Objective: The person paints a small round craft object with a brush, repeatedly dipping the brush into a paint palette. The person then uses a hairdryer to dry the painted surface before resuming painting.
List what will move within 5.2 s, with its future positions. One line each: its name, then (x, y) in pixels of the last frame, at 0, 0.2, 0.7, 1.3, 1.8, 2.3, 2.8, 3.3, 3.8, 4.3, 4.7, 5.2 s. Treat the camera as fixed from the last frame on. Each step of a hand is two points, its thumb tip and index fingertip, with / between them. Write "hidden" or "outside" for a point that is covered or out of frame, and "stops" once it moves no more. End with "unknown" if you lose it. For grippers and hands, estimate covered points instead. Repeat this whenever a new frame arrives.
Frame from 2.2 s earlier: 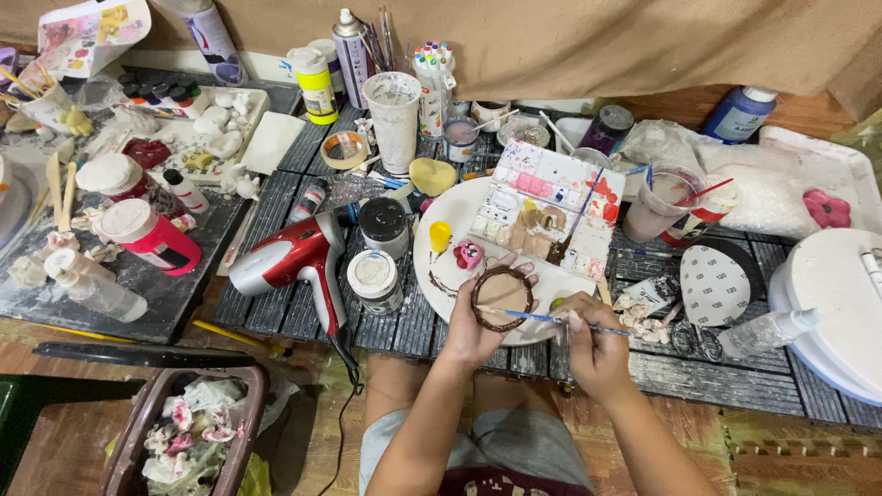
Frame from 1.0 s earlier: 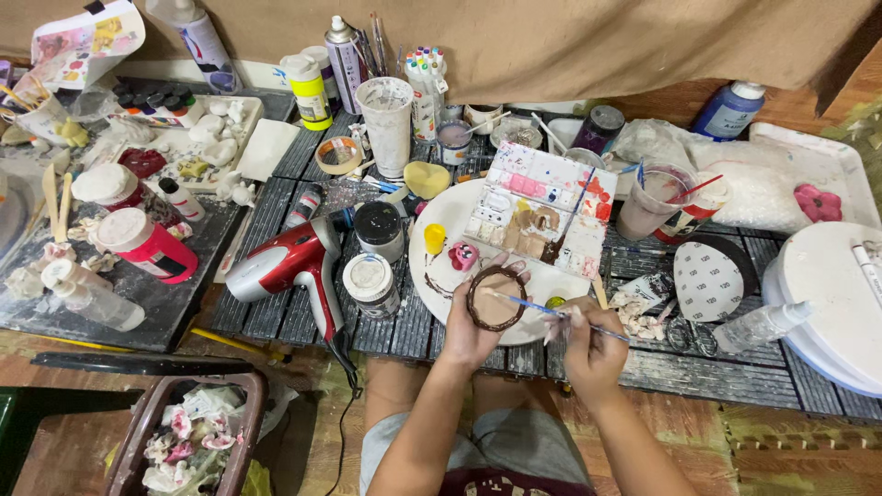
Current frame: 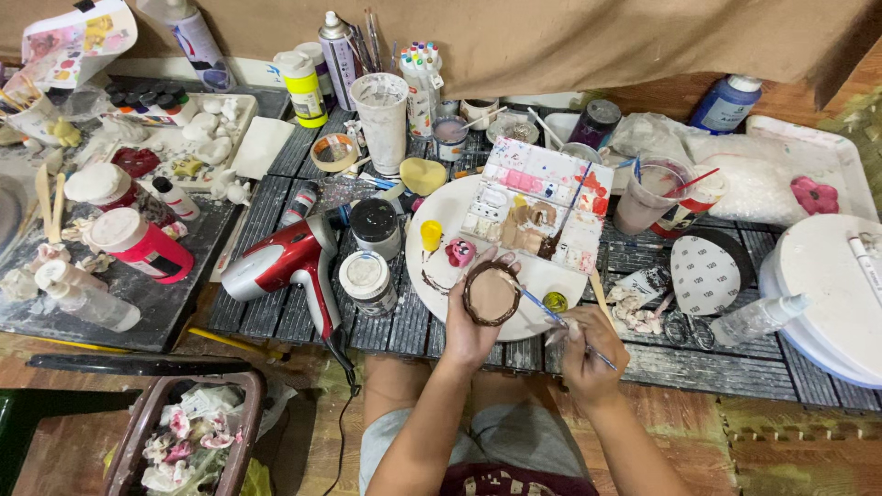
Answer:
blue paintbrush: (560, 321) (557, 336) (563, 344) (550, 344) (546, 323) (552, 304) (544, 300) (558, 318) (563, 320) (567, 329) (569, 332) (579, 307)
small crumpled paint-stained tissue: (558, 335) (558, 349) (562, 357) (559, 354) (545, 335) (552, 313) (544, 315) (556, 327) (555, 327) (559, 338) (562, 335) (582, 316)
right hand: (572, 327)/(566, 324) (564, 337)/(565, 343) (574, 344)/(571, 354) (556, 347)/(568, 354) (558, 309)/(549, 326) (570, 291)/(553, 295) (566, 294)/(552, 300) (577, 308)/(566, 311) (576, 321)/(565, 320) (577, 332)/(566, 326) (581, 340)/(572, 336) (589, 304)/(579, 304)

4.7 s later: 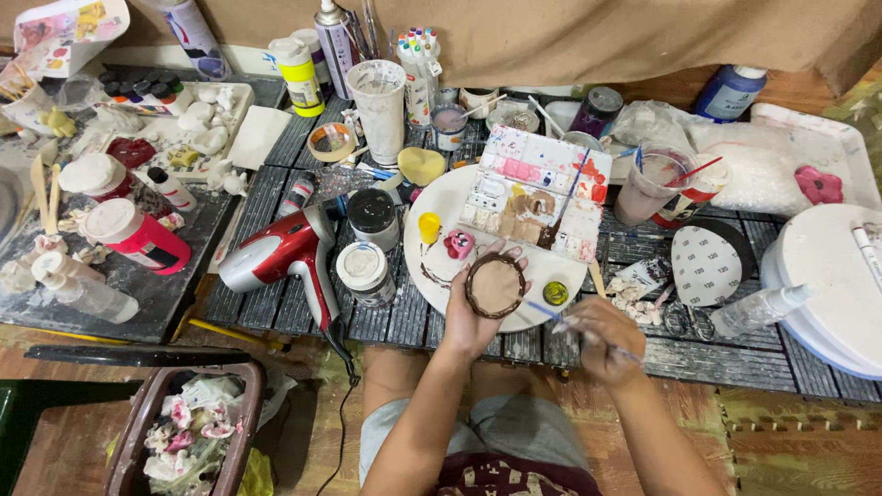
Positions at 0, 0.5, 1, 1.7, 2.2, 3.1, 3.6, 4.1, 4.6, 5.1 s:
round tan craft piece with brown rim: (495, 285) (495, 286) (497, 288) (499, 286) (498, 288) (498, 287) (500, 285) (491, 287) (438, 311) (388, 340)
blue paintbrush: (572, 325) (583, 300) (556, 317) (552, 341) (538, 342) (534, 358) (541, 350) (633, 335) (553, 285) (523, 278)
small crumpled paint-stained tissue: (565, 328) (586, 310) (574, 328) (560, 351) (541, 350) (536, 360) (571, 354) (609, 346) hidden hidden
left hand: (468, 264)/(503, 242) (469, 267)/(503, 243) (470, 268)/(503, 246) (472, 268)/(505, 246) (470, 266)/(505, 246) (473, 265)/(507, 244) (472, 265)/(506, 244) (463, 262)/(501, 245) (405, 298)/(428, 267) (349, 328)/(383, 288)
right hand: (585, 333)/(575, 330) (593, 297)/(583, 298) (560, 322)/(563, 319) (552, 339)/(556, 349) (532, 337)/(537, 344) (531, 351)/(538, 352) (558, 355)/(554, 362) (657, 345)/(652, 339) (556, 305)/(556, 285) (492, 340)/(495, 306)

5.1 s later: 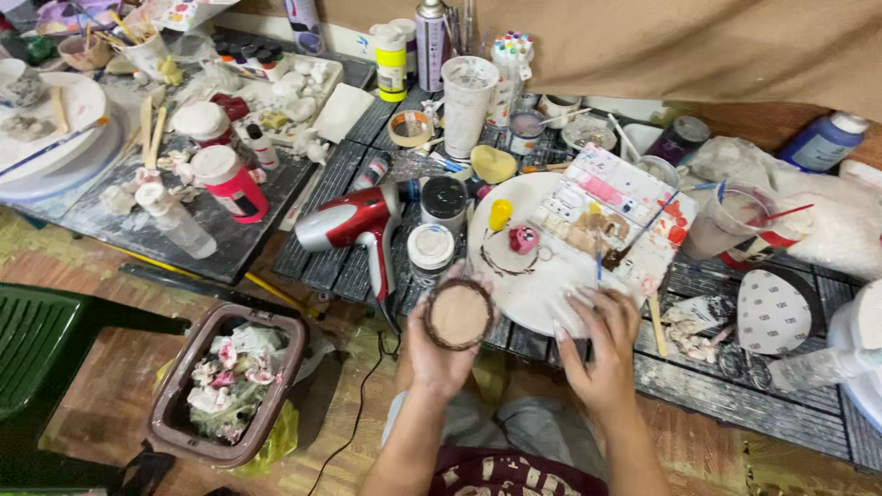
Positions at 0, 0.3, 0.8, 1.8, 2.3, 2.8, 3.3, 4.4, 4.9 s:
round tan craft piece with brown rim: (459, 314) (320, 313) (282, 324) (511, 296) (546, 292) (539, 302) (530, 303) (536, 304) (532, 297)
red and silver hairdryer: (356, 222) (356, 222) (368, 209) (761, 290) (730, 297) (611, 287) (601, 287) (596, 286) (599, 296)
left hand: (425, 295)/(461, 265) (275, 314)/(289, 267) (238, 331)/(249, 280) (481, 274)/(514, 245) (518, 269)/(550, 247) (519, 282)/(545, 253) (512, 286)/(536, 257) (517, 288)/(540, 258) (516, 288)/(534, 254)
right hand: (561, 335)/(572, 303) (406, 339)/(400, 303) (361, 266)/(396, 219) (729, 362)/(693, 325) (709, 350)/(762, 340) (658, 338)/(693, 316) (659, 329)/(699, 303) (655, 333)/(700, 301) (658, 342)/(699, 312)

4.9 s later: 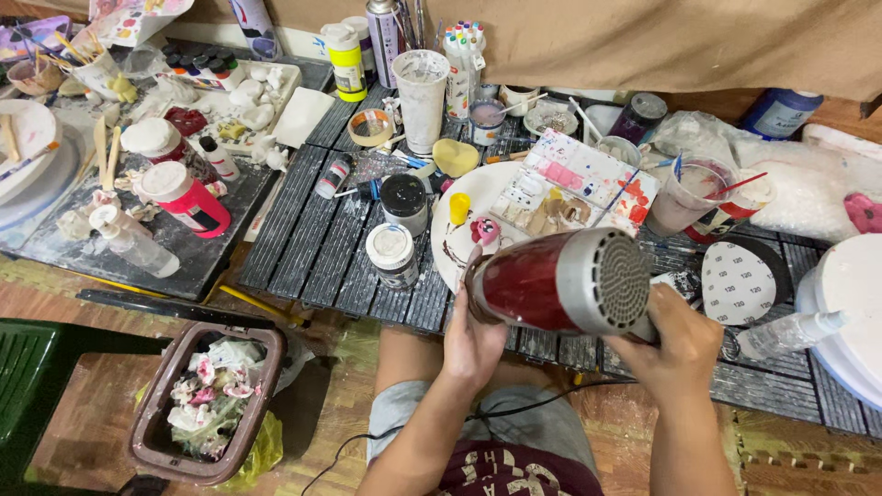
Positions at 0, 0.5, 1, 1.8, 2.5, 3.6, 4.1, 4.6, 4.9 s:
round tan craft piece with brown rim: (481, 292) (494, 294) (485, 294) (497, 294) (493, 303) (492, 289) (496, 292) stops
red and silver hairdryer: (565, 284) (600, 268) (574, 286) (595, 251) (564, 265) (585, 283) (587, 290) (710, 260) (695, 258)
left hand: (463, 285)/(480, 250) (458, 288)/(488, 255) (461, 291)/(494, 267) (462, 289)/(492, 264) (465, 290)/(495, 264) (463, 289)/(490, 261) (468, 285)/(497, 256) (469, 283)/(496, 253) (467, 286)/(489, 254)
right hand: (603, 325)/(636, 291) (631, 313)/(671, 284) (617, 327)/(656, 291) (629, 301)/(665, 265) (603, 309)/(641, 270) (623, 322)/(658, 283) (623, 330)/(657, 292) (668, 325)/(720, 306) (652, 318)/(674, 303)

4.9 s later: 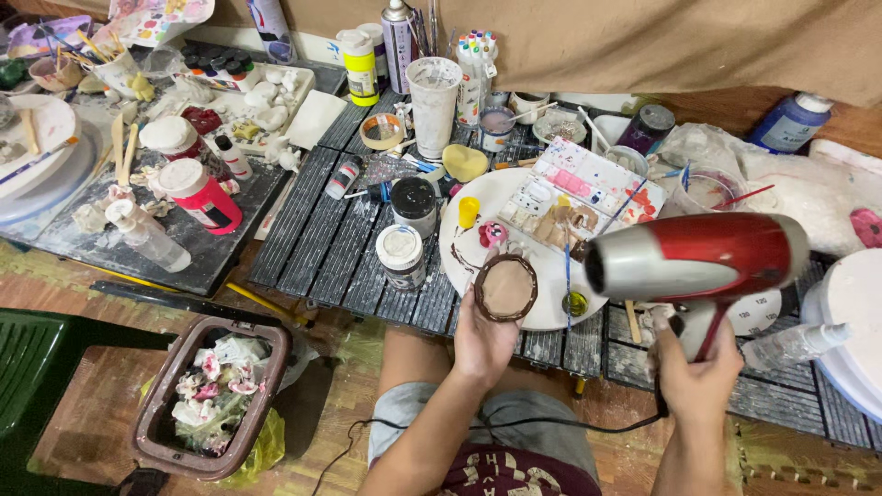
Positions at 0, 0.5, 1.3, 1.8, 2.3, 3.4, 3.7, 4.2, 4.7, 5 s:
round tan craft piece with brown rim: (504, 288) (499, 290) (492, 283) (334, 300) (238, 326) (511, 293) (509, 289) (511, 274) stops
blue paintbrush: (568, 276) (568, 276) (568, 276) (568, 276) (568, 276) (583, 283) (605, 260) (780, 200) (699, 189) (706, 182)
red and silver hairdryer: (699, 262) (601, 270) (627, 260) (407, 192) (262, 234) (350, 225) stops
left hand: (472, 286)/(495, 256) (471, 287)/(500, 260) (458, 280)/(489, 255) (282, 311)/(303, 257) (186, 343)/(194, 297) (480, 276)/(517, 257) (478, 273)/(515, 254) (481, 262)/(514, 242) (477, 262)/(506, 245) (477, 259)/(507, 241)
right hand: (656, 321)/(678, 306) (622, 315)/(661, 290) (651, 311)/(689, 294) (465, 272)/(505, 228) (302, 271)/(324, 231) (575, 291)/(597, 293) (606, 274)/(610, 274) (792, 212)/(805, 212) (692, 183)/(695, 182) (697, 181)/(708, 184)

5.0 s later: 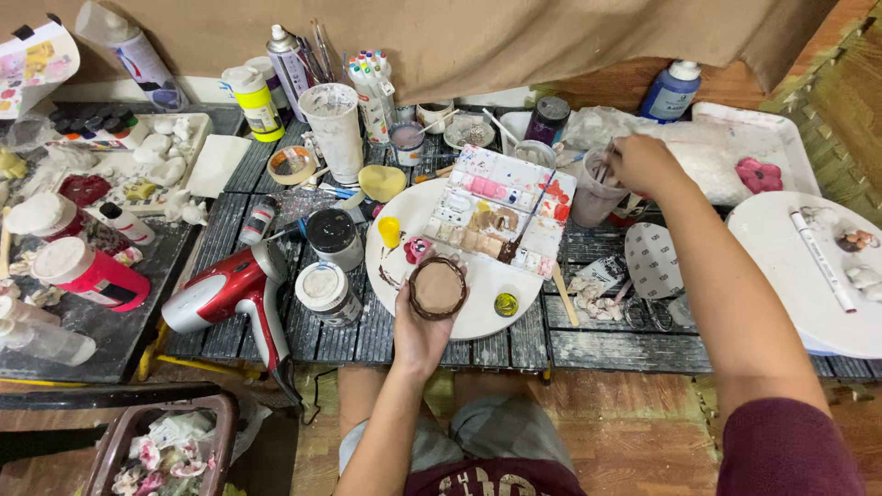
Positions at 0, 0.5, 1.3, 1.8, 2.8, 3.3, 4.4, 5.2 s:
thin dark blue paintbrush: hidden (606, 162) (619, 155) (616, 158) (701, 142) (635, 319) (654, 308) (570, 263)
right hand: (599, 165)/(610, 166) (628, 124)/(636, 128) (626, 139)/(637, 137) (616, 164)/(628, 166) (712, 132)/(708, 134) (631, 312)/(625, 319) (688, 301)/(673, 305) (585, 262)/(589, 259)

